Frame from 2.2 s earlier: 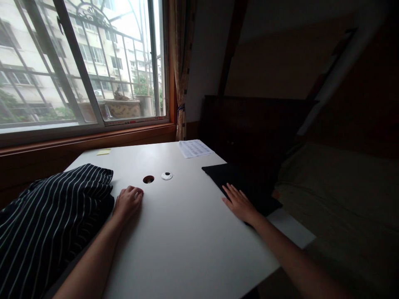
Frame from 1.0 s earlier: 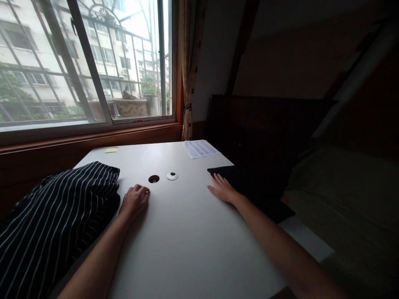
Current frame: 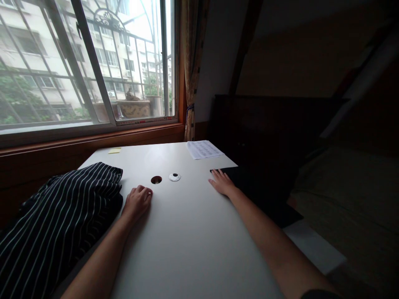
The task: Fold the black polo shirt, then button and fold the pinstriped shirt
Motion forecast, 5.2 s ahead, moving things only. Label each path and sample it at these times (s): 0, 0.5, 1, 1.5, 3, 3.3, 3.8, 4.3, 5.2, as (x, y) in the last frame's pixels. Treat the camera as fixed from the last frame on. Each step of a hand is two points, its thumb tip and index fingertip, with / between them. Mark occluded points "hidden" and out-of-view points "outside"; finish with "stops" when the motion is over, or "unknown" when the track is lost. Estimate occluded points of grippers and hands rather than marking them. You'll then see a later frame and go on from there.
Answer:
right hand: (209, 180)/(211, 171) (207, 185)/(207, 178) (235, 179)/(232, 168) (237, 180)/(234, 179) (217, 178)/(213, 173) (219, 179)/(221, 174) (242, 183)/(246, 178) (265, 209)/(260, 200) (232, 207)/(230, 192)

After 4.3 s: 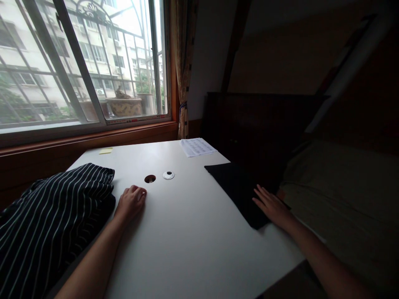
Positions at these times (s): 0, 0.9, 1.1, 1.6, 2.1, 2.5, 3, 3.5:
right hand: (256, 202)/(251, 193) (225, 202)/(223, 187) (227, 204)/(224, 189) (228, 197)/(224, 185) (228, 198)/(225, 185) (230, 211)/(230, 195) (196, 228)/(193, 207) (184, 206)/(181, 194)

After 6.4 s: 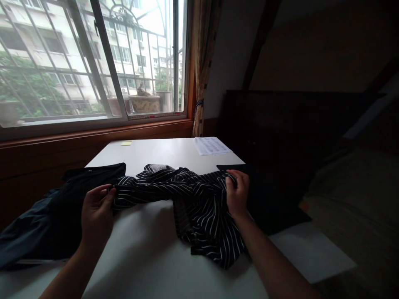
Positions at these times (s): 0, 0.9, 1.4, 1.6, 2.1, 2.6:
black pinstriped shirt: (190, 199) (184, 214) (198, 209) (197, 210) (196, 213) (196, 213)
left hand: (117, 192)/(111, 186) (141, 216)/(148, 208) (151, 214)/(154, 199) (150, 213)/(154, 205) (143, 212)/(150, 202) (144, 214)/(147, 201)
right hand: (228, 179)/(227, 172) (195, 202)/(188, 201) (243, 173)/(237, 171) (248, 175)/(250, 170) (219, 181)/(216, 176) (218, 192)/(213, 184)

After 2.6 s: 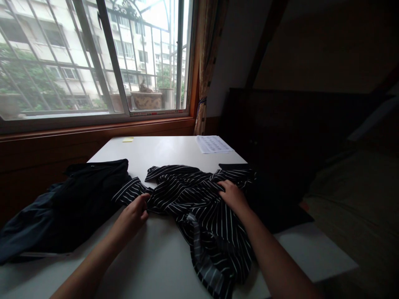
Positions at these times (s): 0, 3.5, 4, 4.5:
black pinstriped shirt: (198, 211) hidden (211, 199) (175, 219)

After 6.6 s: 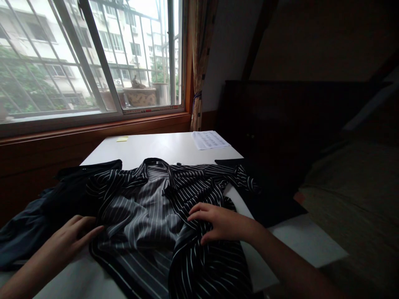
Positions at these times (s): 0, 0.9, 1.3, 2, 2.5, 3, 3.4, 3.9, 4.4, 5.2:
black pinstriped shirt: (173, 224) (178, 229) (179, 225) (176, 228) (175, 228) (174, 216) (173, 211) stops
left hand: (100, 227)/(99, 224) (130, 184)/(139, 183) (146, 215)/(150, 217) unknown
right hand: (203, 246)/(188, 223) (212, 203)/(209, 206) (210, 213)/(206, 214) (226, 225)/(213, 211) (182, 194)/(172, 185) (175, 183)/(174, 183) (177, 183)/(175, 182) (176, 183)/(177, 184) (177, 184)/(177, 184) (176, 187)/(175, 186)

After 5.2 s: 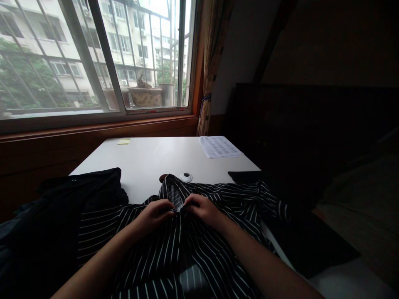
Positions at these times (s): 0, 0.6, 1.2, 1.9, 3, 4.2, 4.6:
right hand: (186, 209)/(184, 207) (184, 214)/(178, 217) (184, 213)/(181, 217) (188, 206)/(185, 210) (180, 209)/(184, 203) (179, 211)/(181, 203) (179, 214)/(181, 203)

